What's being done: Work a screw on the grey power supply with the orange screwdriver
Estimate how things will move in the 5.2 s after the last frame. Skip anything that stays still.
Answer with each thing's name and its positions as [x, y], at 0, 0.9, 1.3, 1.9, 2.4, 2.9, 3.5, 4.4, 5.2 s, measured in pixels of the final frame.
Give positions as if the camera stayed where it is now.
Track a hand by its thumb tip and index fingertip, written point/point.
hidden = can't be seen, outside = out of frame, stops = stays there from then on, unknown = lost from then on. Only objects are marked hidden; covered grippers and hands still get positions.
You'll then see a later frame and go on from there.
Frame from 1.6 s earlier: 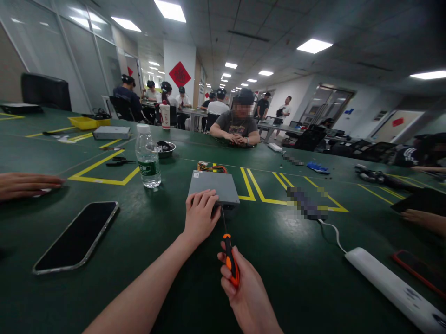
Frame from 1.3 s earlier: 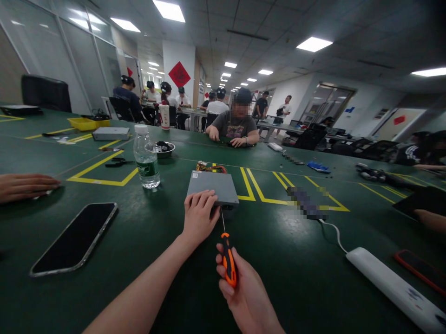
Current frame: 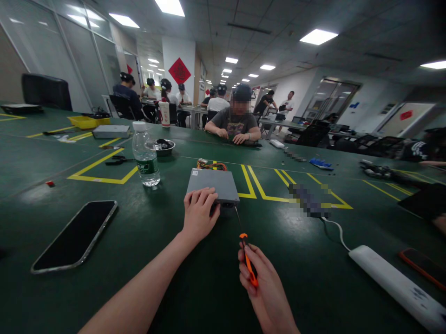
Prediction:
orange and black screwdriver: [245, 245] [242, 241] [244, 241] [240, 244] [233, 240] stops
left hand: [217, 205]/[219, 198] [215, 207]/[220, 197] [216, 207]/[219, 197] [216, 207]/[219, 197] [216, 206]/[219, 197] [215, 206]/[219, 197] [209, 203]/[214, 206] [211, 206]/[217, 204] [217, 205]/[219, 193]
right hand: [245, 245]/[242, 247] [241, 267]/[229, 259] [245, 271]/[235, 259] [243, 293]/[236, 267] [238, 284]/[231, 262] [234, 283]/[230, 267] [232, 285]/[226, 266] [231, 279]/[223, 267] [231, 282]/[231, 268]

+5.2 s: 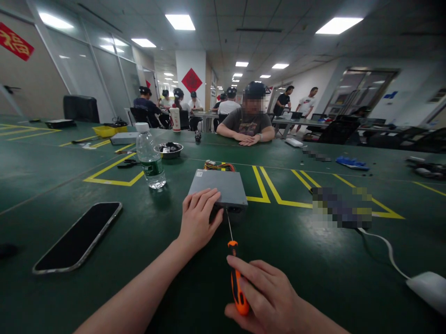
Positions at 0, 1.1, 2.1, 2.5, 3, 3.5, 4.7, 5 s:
orange and black screwdriver: [234, 255] [228, 254] [236, 251] [235, 253] [233, 252] [231, 252] [258, 252] [251, 253]
right hand: [232, 310]/[232, 290] [232, 313]/[224, 283] [233, 312]/[233, 284] [234, 309]/[234, 279] [229, 315]/[229, 275] [229, 312]/[224, 276] [265, 300]/[260, 277] [257, 313]/[247, 280]

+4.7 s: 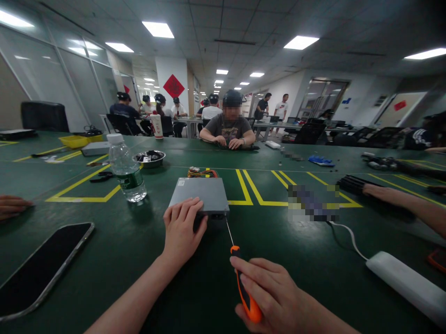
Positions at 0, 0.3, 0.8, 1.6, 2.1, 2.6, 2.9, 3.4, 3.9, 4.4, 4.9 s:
orange and black screwdriver: [237, 259] [231, 261] [233, 263] [234, 259] [232, 260] [230, 261] [231, 259] [229, 259] [231, 261] [218, 260] [215, 263]
right hand: [244, 307]/[239, 284] [236, 323]/[227, 289] [240, 327]/[231, 294] [239, 315]/[236, 289] [239, 318]/[233, 291] [235, 321]/[225, 291] [234, 320]/[232, 291] [235, 317]/[228, 287] [233, 323]/[231, 293] [222, 316]/[218, 289] [213, 323]/[215, 301]

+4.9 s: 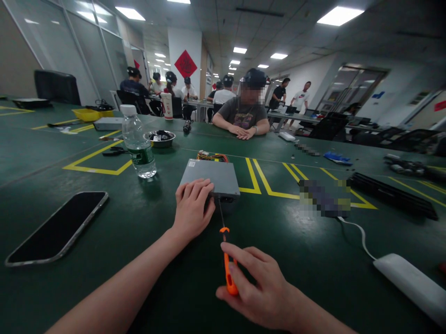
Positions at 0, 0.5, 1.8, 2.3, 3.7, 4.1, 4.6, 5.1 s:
orange and black screwdriver: [226, 240] [226, 238] [226, 240] [224, 243] [222, 245] stops
right hand: [222, 292]/[224, 274] [225, 291]/[228, 272] [238, 271]/[222, 250] [224, 268]/[216, 247] [225, 243]/[216, 243] [223, 245]/[215, 244] stops

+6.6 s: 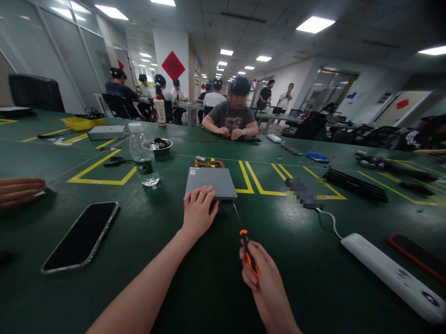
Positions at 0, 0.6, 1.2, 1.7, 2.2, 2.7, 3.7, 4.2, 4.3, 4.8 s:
orange and black screwdriver: [246, 241] [245, 240] [246, 234] stops
right hand: [248, 243]/[244, 249] [248, 239]/[243, 245] [246, 255]/[243, 236] [255, 254]/[244, 240] [251, 254]/[245, 240] [247, 250]/[245, 237] [246, 250]/[249, 235] [245, 248]/[245, 235] [246, 248]/[246, 236] [248, 247]/[250, 236]

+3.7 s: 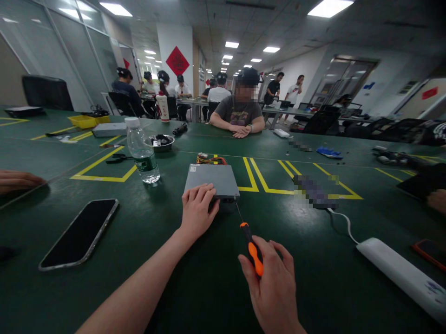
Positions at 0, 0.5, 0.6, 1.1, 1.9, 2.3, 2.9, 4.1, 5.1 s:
orange and black screwdriver: [247, 234] [245, 236] [246, 235] [247, 236] [235, 235] [235, 237] [228, 235] stops
right hand: [247, 256]/[250, 238] [245, 253]/[246, 238] [247, 253]/[247, 239] [249, 252]/[251, 240] [239, 254]/[239, 240] [240, 255]/[235, 244] [230, 261]/[221, 249] [235, 268]/[225, 249] [236, 272]/[228, 250]

